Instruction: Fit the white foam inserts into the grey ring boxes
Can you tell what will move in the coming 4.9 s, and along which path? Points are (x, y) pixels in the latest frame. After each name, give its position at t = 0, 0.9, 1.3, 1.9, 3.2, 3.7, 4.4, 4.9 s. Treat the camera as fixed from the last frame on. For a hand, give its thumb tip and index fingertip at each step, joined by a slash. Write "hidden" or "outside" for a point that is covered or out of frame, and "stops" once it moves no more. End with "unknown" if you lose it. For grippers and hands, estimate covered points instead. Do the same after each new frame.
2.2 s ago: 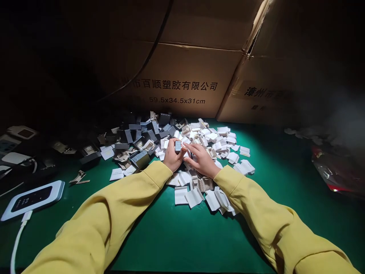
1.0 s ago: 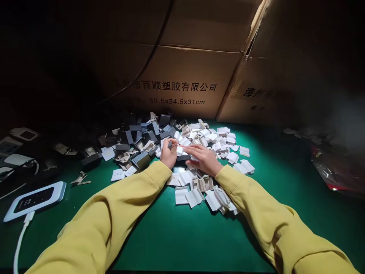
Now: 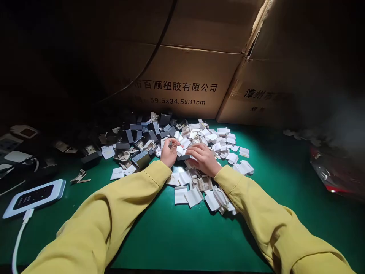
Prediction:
left hand: (175, 140)/(176, 142) (189, 152)/(185, 146) (190, 152)/(186, 147) (186, 149)/(186, 146) (178, 149)/(181, 145) (177, 149)/(180, 145) (182, 142)/(180, 140) (176, 143)/(181, 137)

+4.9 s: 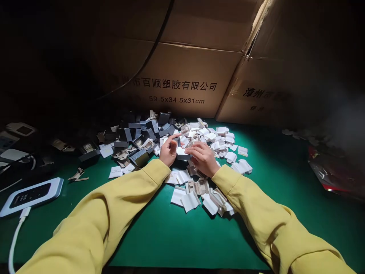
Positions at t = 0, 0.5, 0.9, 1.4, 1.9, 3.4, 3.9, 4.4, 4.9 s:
grey ring box: (180, 153) (180, 150) (181, 152) (182, 155) (182, 156) (191, 158) (196, 164) (197, 167) (198, 168)
white foam insert: (181, 151) (183, 151) (184, 152) (184, 155) (185, 155) (194, 159) (197, 164) (199, 168) (199, 169)
left hand: (174, 141)/(180, 136) (176, 142)/(178, 134) (175, 141)/(179, 137) (178, 140)/(182, 139) (180, 141)/(183, 140) (191, 155)/(191, 144) (191, 156)/(196, 150) (197, 163)/(198, 154) (196, 164)/(199, 156)
right hand: (191, 154)/(184, 154) (194, 152)/(190, 149) (216, 139)/(228, 146) (222, 166)/(226, 171) (232, 158)/(242, 168) (242, 174)/(241, 190) (207, 177)/(203, 166) (208, 174)/(203, 172) (209, 176)/(202, 173)

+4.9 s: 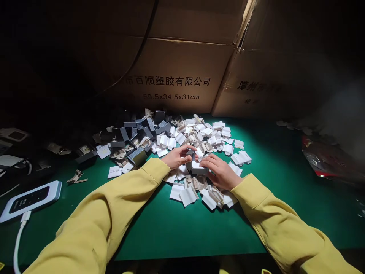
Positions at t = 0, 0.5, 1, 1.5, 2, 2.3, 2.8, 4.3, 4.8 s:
grey ring box: (195, 164) (194, 163) (194, 162) (195, 164) (195, 160) (196, 156) (208, 170) (249, 136) (243, 141)
left hand: (193, 159)/(196, 151) (194, 159)/(194, 152) (196, 157)/(195, 152) (195, 160)/(197, 151) (194, 159)/(196, 146) (196, 165)/(196, 150) (198, 176)/(208, 168) (241, 142)/(247, 125) (238, 143)/(243, 126)
right hand: (207, 170)/(199, 168) (203, 172)/(197, 168) (201, 172)/(193, 166) (199, 176)/(193, 165) (199, 173)/(194, 164) (204, 167)/(197, 161) (204, 170)/(204, 169) (242, 140)/(242, 132) (242, 146)/(245, 146)

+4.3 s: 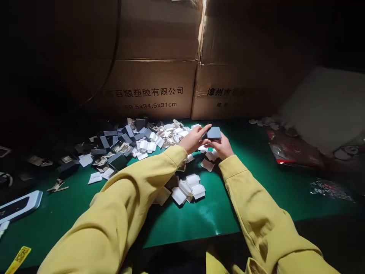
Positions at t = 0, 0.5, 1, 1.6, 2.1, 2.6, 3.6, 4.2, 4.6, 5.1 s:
grey ring box: (213, 135) (216, 140) (206, 138) stops
grey ring box: hidden hidden hidden (138, 130) (144, 125) (178, 147) (182, 150) (184, 155) stops
white foam insert: hidden hidden hidden (195, 150) (193, 149) (195, 147) (188, 152) (192, 154) (187, 155) (188, 156)
left hand: (209, 141)/(211, 126) (212, 143)/(214, 127) (196, 140)/(200, 131) (145, 138)/(145, 136) (150, 131)/(148, 128) (173, 157)/(177, 154) (176, 158)/(182, 155) (179, 161)/(180, 158) stops
right hand: (208, 139)/(210, 133) (216, 145)/(220, 145) (197, 153)/(199, 149) (193, 153)/(190, 145) (192, 152)/(189, 143) (197, 149)/(192, 142) (190, 155)/(185, 149) (192, 149)/(195, 144) (186, 157)/(187, 147) (190, 152)/(189, 148)

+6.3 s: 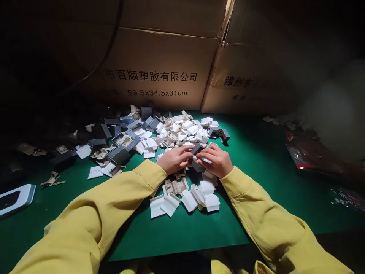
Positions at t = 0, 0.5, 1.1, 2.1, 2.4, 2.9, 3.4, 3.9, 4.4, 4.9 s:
grey ring box: (197, 156) (198, 159) (197, 158) (182, 143) (183, 144) (183, 145) (182, 145) (176, 142) (176, 144) (176, 138)
white foam insert: (197, 159) hidden hidden (181, 145) (182, 146) (182, 147) (181, 146) (175, 144) (176, 147) (176, 141)
bunch of white foam inserts: (186, 196) (186, 196) (186, 196) (186, 196) (186, 196) (186, 196) (186, 196) (186, 196) (188, 195) (188, 172)
left hand: (191, 162)/(191, 158) (191, 166)/(194, 160) (190, 163)/(193, 149) (176, 140)/(184, 141) (176, 141)/(185, 142) (176, 141)/(185, 141) (176, 140)/(185, 142) (170, 139)/(180, 138) (169, 142)/(183, 142) (169, 136)/(181, 136)
right hand: (197, 161)/(195, 158) (196, 162)/(193, 161) (196, 159)/(193, 159) (202, 155)/(201, 148) (205, 155)/(203, 147) (207, 149)/(208, 143) (202, 161)/(200, 158) (191, 182)/(189, 167) (202, 203)/(188, 180) (199, 162)/(198, 158)

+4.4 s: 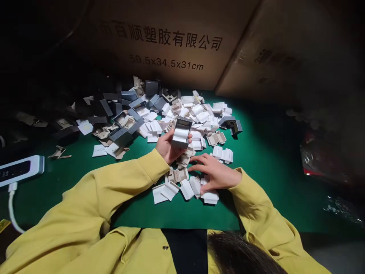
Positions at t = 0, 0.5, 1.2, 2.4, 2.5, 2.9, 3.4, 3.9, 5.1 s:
grey ring box: (181, 132) (183, 126) (183, 131) (185, 131) (185, 130) (185, 129) (182, 124) (182, 127) (180, 118)
white foam insert: (181, 135) (181, 128) (182, 133) (184, 132) (184, 132) (184, 130) (181, 126) (182, 128) (180, 120)
white foam insert: hidden (205, 150) (204, 149) (216, 140) (220, 137) (215, 136) (214, 138) (214, 138) hidden
bunch of white foam inserts: (188, 185) (190, 161) (190, 165) (190, 165) (190, 165) (190, 165) (192, 164) (198, 168) (197, 175)
left hand: (174, 129)/(190, 130) (174, 121)/(188, 124) (176, 127)/(188, 127) (178, 127)/(190, 128) (179, 127)/(190, 129) (178, 126)/(190, 126) (175, 122)/(191, 125) (176, 124)/(190, 127) (172, 117)/(190, 121)
right hand: (200, 194)/(189, 170) (203, 153)/(202, 148) (205, 151)/(203, 148) (218, 142)/(218, 143) (222, 139)/(221, 139) (223, 140)/(225, 133) (181, 190)/(176, 179) (198, 161)/(200, 158) (235, 141)/(235, 137)

